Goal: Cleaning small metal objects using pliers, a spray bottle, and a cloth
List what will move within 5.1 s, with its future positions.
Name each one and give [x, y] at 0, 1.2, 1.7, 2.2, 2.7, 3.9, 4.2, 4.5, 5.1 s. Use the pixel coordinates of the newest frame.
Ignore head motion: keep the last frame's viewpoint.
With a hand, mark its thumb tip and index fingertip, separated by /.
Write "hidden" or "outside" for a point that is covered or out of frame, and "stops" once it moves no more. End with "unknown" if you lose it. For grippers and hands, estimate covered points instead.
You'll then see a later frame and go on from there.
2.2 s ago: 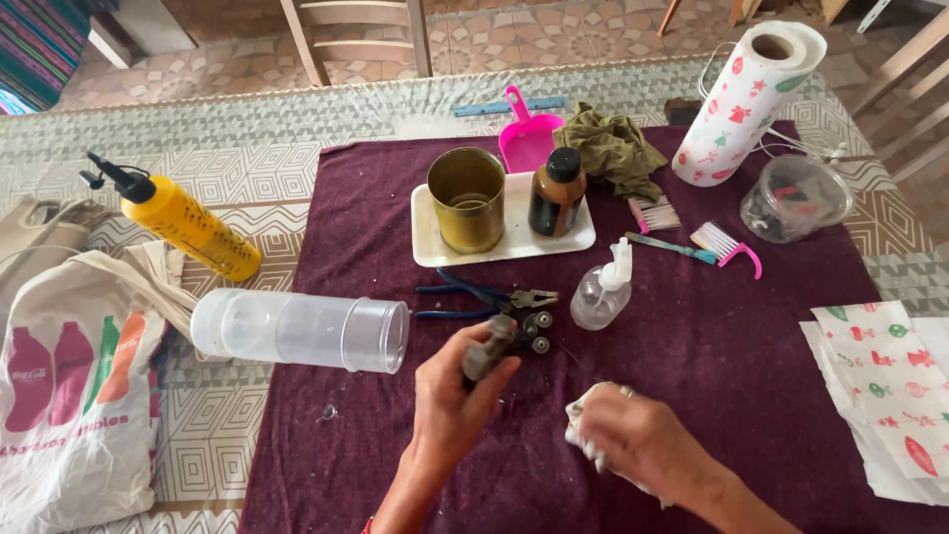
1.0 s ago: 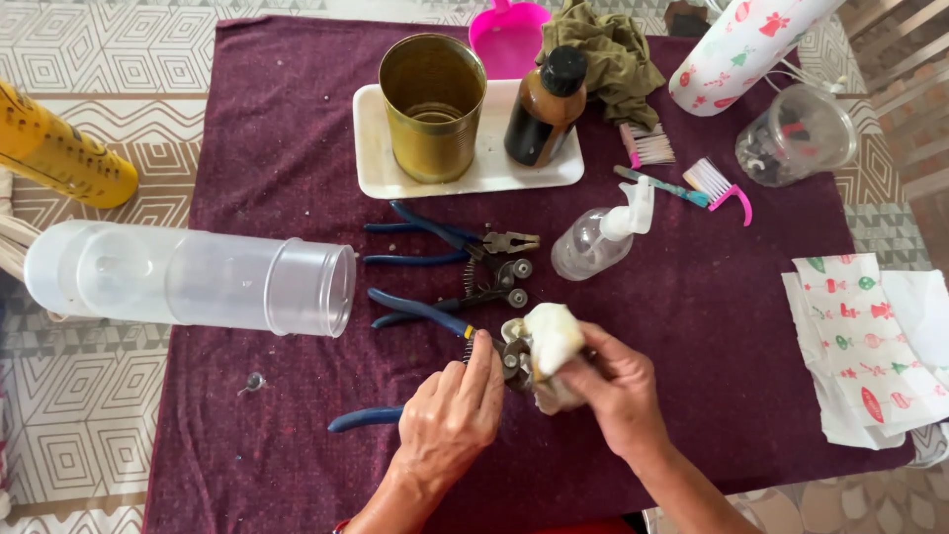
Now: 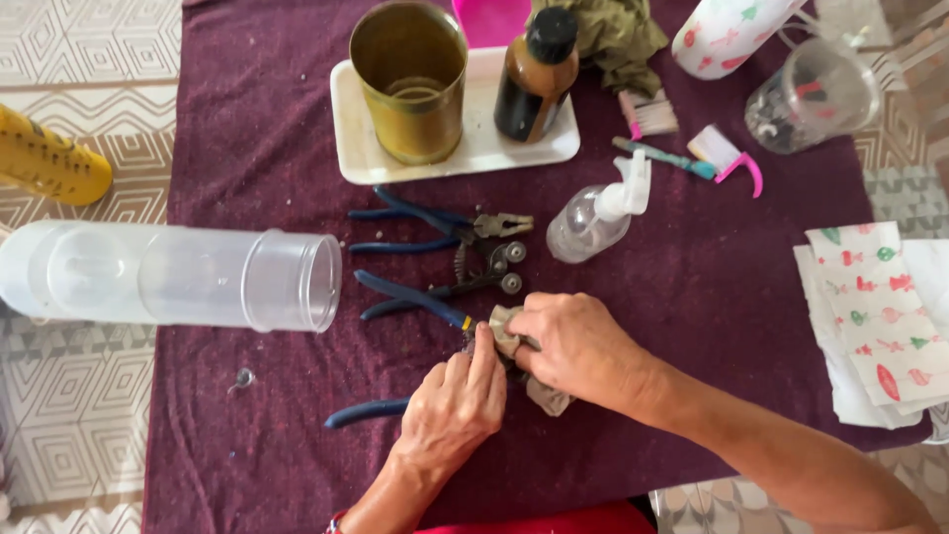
stained white rag: [528, 360] [561, 348] [535, 361] [537, 366] [530, 365] [579, 337] [552, 351] [524, 347] [539, 377]
right hand: [510, 348]/[519, 344] [568, 341]/[558, 337] [534, 340]/[515, 335] [511, 344]/[515, 339] [515, 347]/[509, 332] [613, 304]/[602, 304] [570, 371]/[558, 346] [524, 356]/[529, 332] [528, 462]/[522, 409]

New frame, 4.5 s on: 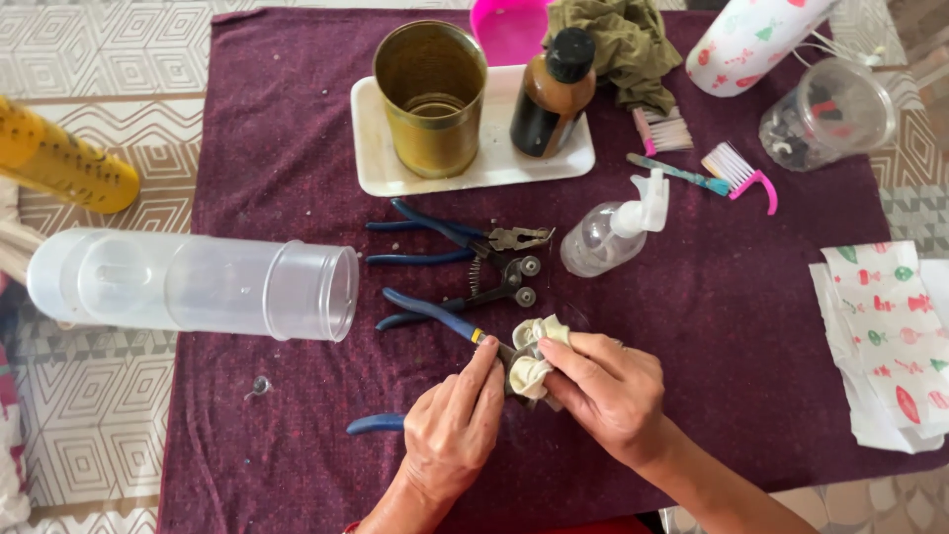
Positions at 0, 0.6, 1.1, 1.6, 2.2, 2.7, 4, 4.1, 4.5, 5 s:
blue-handled nippers with yellow bands: [470, 369] [466, 356] [462, 356] [471, 360] [488, 372] stops
stained white rag: [537, 360] [550, 390] stops
thin wire with looped end: [583, 323] [583, 323] [593, 336] [640, 406] [611, 412] [611, 419] [618, 418] [619, 419] [635, 419] [634, 416]
left hand: [490, 386]/[498, 361] [488, 368]/[495, 348] [491, 367]/[492, 349] [498, 372]/[501, 360] [517, 393]/[520, 366] stops
right hand: [537, 370]/[543, 346] [539, 475]/[533, 422] [608, 345]/[603, 303] [606, 390]/[628, 408] [563, 389]/[579, 410] [558, 400]/[567, 412] [558, 401]/[565, 410] [559, 403]/[567, 412] [568, 397]/[588, 424] [570, 396]/[586, 422]

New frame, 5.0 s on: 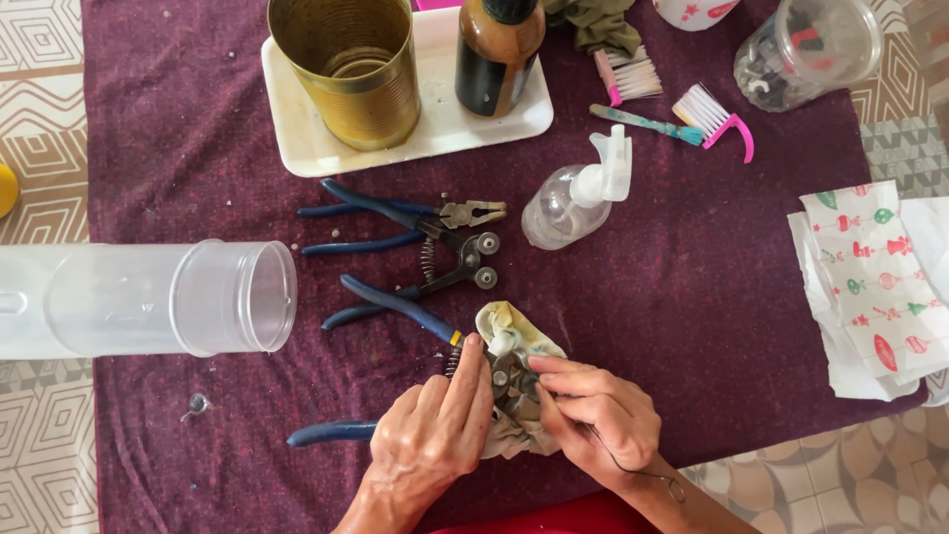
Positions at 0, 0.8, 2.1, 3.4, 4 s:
blue-handled nippers with yellow bands: [448, 371] [449, 372] [465, 364] [441, 351] [447, 345]
thin wire with looped end: [598, 436] [586, 442] [622, 419] [568, 450] [569, 444]
left hand: [477, 391]/[481, 363] [477, 388]/[480, 363] [518, 458]/[499, 406] [461, 370]/[447, 340] [458, 367]/[459, 329]
right hand: [537, 388]/[556, 415] [524, 393]/[533, 404] [540, 360]/[538, 320] [514, 400]/[530, 413] [504, 417]/[524, 425]

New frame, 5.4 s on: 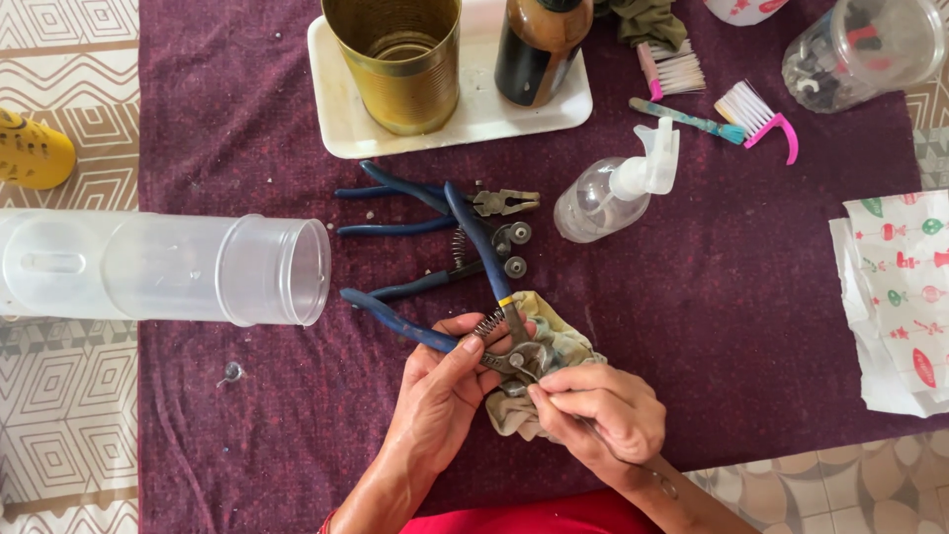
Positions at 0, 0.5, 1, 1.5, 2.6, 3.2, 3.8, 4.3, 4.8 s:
blue-handled nippers with yellow bands: [477, 319] [478, 319] [478, 319] [479, 320] [476, 317] [470, 327] [476, 337] [464, 328] [461, 350]
stained white rag: [541, 366] [541, 366] [541, 366] [541, 366] [541, 366] [541, 366] [541, 366] [601, 313] [505, 357]
thin wire with looped end: [590, 429] [590, 429] [573, 436] [578, 433] [589, 428] [642, 364] hidden hidden hidden
left hand: [478, 338]/[480, 324] [477, 339]/[480, 325] [479, 338]/[485, 324] [481, 341]/[481, 325] [481, 341]/[481, 323] [501, 379]/[466, 306] [500, 388]/[464, 313] [440, 368]/[418, 285] [472, 377]/[398, 346]
right hand: [531, 390]/[553, 406] [532, 388]/[552, 401] [518, 394]/[533, 406] [523, 389]/[541, 404] [536, 381]/[551, 394] [608, 336]/[601, 334] [598, 335]/[622, 298] [667, 297]/[611, 281] [488, 418]/[491, 395]

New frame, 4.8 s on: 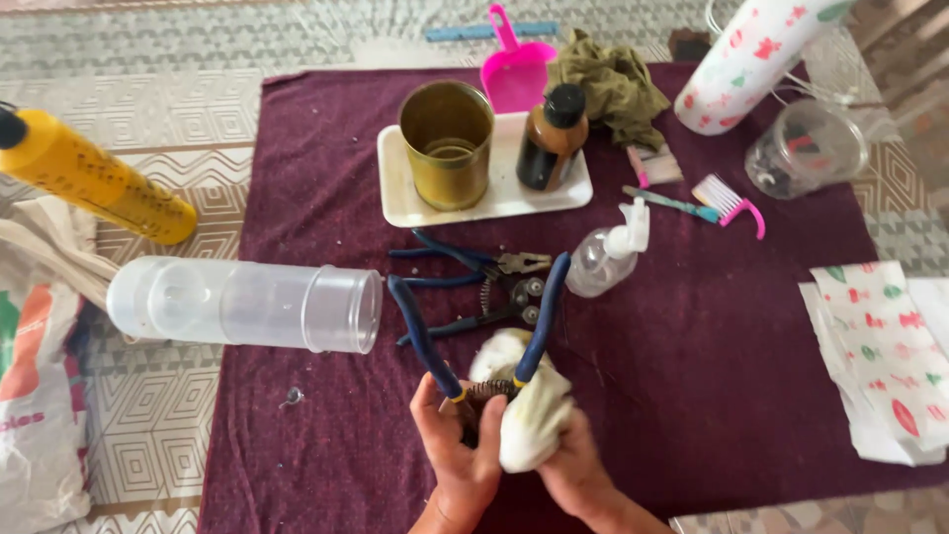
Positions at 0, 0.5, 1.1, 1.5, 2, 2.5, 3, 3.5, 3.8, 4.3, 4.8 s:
blue-handled nippers with yellow bands: [488, 381] [489, 395] [485, 396] [516, 409] [529, 377] [521, 400] [518, 413] [519, 415] [517, 414] [509, 414] [509, 411]
stained white rag: [525, 398] [517, 377] [512, 371] [567, 304] [540, 329] [534, 360] [541, 348] [518, 375] [554, 337] [553, 364] [530, 394]
left hand: [497, 406]/[437, 375] [499, 426]/[451, 385] [495, 422]/[440, 396] [508, 434]/[480, 412] [556, 454]/[494, 353] [489, 373]/[502, 384] [483, 389]/[503, 385] [479, 384]/[493, 402] [480, 389]/[501, 391] [471, 382]/[493, 393] [472, 375]/[493, 396]
right hand: [509, 445]/[512, 427] [510, 373]/[524, 409] [517, 403]/[511, 370] [568, 320]/[553, 312] [531, 338]/[531, 348] [513, 367]/[531, 383] [514, 368]/[521, 361] [493, 396]/[499, 391] [526, 355]/[532, 313] [552, 351]/[554, 400] [602, 283]/[688, 183]

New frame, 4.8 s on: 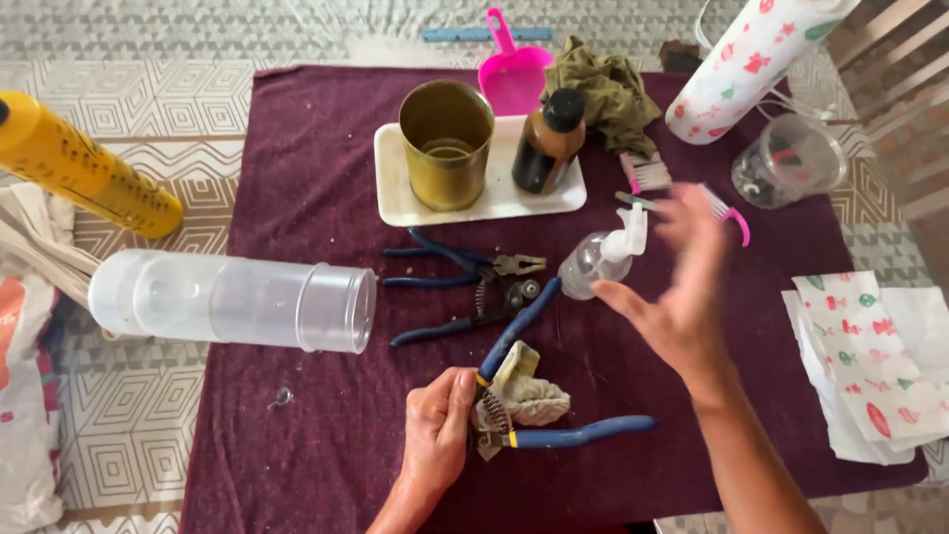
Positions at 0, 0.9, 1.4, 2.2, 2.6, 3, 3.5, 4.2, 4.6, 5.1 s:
clear spray bottle: [601, 260] [601, 418] [603, 420] [659, 270] [671, 264] stops
thin wire with looped end: hidden hidden hidden hidden hidden hidden [610, 391] [594, 412] [594, 424] [603, 415]
left hand: [466, 375]/[486, 396] [475, 373]/[463, 414] [477, 374]/[461, 416] [466, 369]/[475, 405] [463, 372]/[476, 394] [485, 399]/[482, 410] [502, 401]/[495, 382] stops
right hand: [599, 285]/[685, 190] [556, 386]/[546, 404] [565, 383]/[550, 400] [658, 266]/[699, 207] [637, 338]/[656, 326] [629, 363]/[622, 346] [548, 371]/[567, 382] [548, 382]/[558, 395] [544, 392]/[556, 398] [554, 378]/[564, 391]

